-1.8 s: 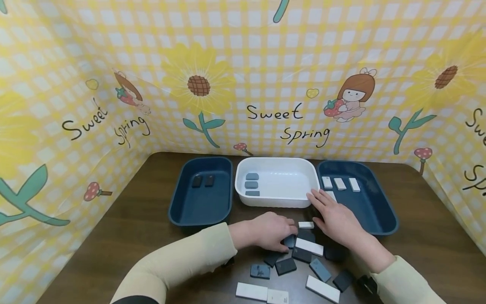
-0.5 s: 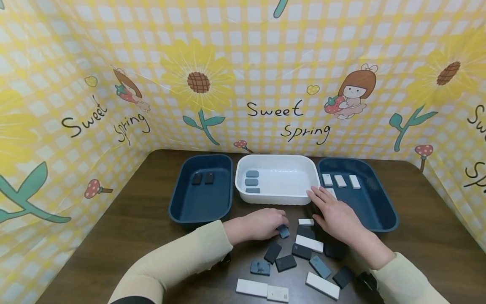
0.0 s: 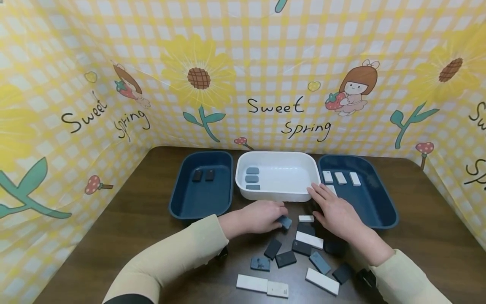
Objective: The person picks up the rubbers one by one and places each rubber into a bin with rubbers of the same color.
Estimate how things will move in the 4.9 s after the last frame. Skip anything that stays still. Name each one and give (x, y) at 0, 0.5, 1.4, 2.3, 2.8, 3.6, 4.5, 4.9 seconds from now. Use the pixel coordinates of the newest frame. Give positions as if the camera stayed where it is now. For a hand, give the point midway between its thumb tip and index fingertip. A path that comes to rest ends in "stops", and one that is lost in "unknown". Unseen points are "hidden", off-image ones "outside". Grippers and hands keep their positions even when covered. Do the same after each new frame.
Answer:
small blue-gray rubber: (285, 222) (287, 206) (277, 182) (273, 188) (273, 188) hidden (272, 190) (272, 190)
left hand: (275, 221) (278, 207) (265, 183) (261, 186) (261, 186) (267, 186) (268, 244) (268, 250)

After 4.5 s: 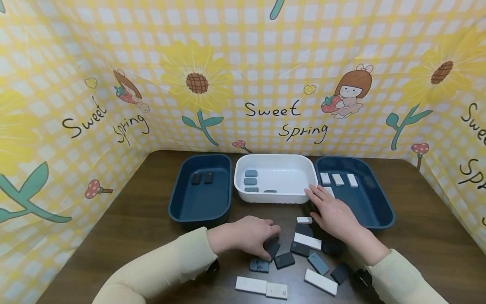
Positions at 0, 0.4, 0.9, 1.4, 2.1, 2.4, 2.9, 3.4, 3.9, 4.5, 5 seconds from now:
black rubber: (272, 249) (271, 250) (272, 248) (271, 249) (264, 242) (255, 228) (230, 200) (217, 176) stops
left hand: (267, 246) (267, 252) (268, 250) (267, 249) (260, 240) (250, 228) (226, 200) (212, 177) (214, 170) (213, 174) (215, 175)

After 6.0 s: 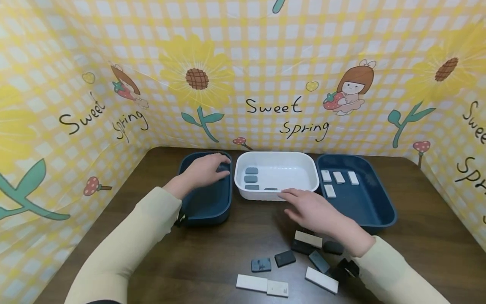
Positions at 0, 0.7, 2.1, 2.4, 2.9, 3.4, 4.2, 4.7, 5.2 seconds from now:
small white rubber: (305, 218) (303, 218) (312, 207) (327, 197) (350, 189) (349, 187) (347, 192) stops
left hand: (222, 169) (218, 211) (227, 204) (257, 200) (297, 197) (308, 196) stops
right hand: (272, 203) (292, 215) (303, 210) (318, 201) (340, 192) (338, 190) (335, 190) (341, 184) (329, 203)

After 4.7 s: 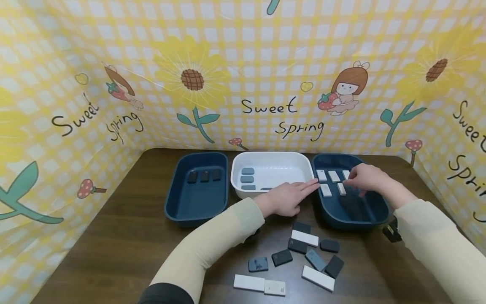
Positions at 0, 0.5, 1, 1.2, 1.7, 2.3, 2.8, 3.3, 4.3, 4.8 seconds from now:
long white rubber: (305, 238) (305, 238) (305, 238) (305, 238) (305, 238) (305, 238) (309, 239) (321, 234) (356, 191) (354, 193)
right hand: (336, 183) (324, 202) (315, 232) (306, 238) (302, 241) (302, 241) (306, 241) (317, 236) (350, 197) (345, 199)

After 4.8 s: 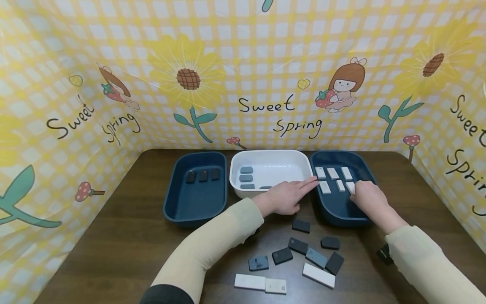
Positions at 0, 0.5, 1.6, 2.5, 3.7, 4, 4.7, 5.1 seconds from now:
black rubber: (301, 226) (301, 226) (301, 226) (302, 226) (270, 207) (248, 194) (195, 175) (190, 181)
left hand: (300, 192) (300, 192) (301, 191) (295, 225) (263, 208) (241, 195) (193, 176) (188, 185)
right hand: (344, 195) (343, 192) (332, 189) (329, 219) (316, 208) (294, 204) (232, 212) (221, 218)

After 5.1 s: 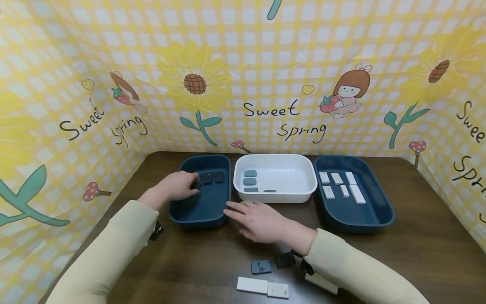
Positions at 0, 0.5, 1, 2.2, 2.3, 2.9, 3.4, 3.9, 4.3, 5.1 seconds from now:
black rubber: (194, 183) (194, 188) (193, 190) hidden hidden hidden (193, 194) stops
blue-gray rubber with dark markings: (260, 267) (260, 267) (260, 267) (260, 267) (260, 267) (261, 267) (260, 267) (260, 266) (262, 248) (270, 169)
left hand: (192, 187) (189, 192) (188, 192) (197, 204) (194, 203) (202, 199) (231, 194) stops
right hand: (224, 220) (223, 220) (223, 220) (229, 218) (235, 220) (252, 261) (252, 264) (252, 266) (254, 248) (262, 172)

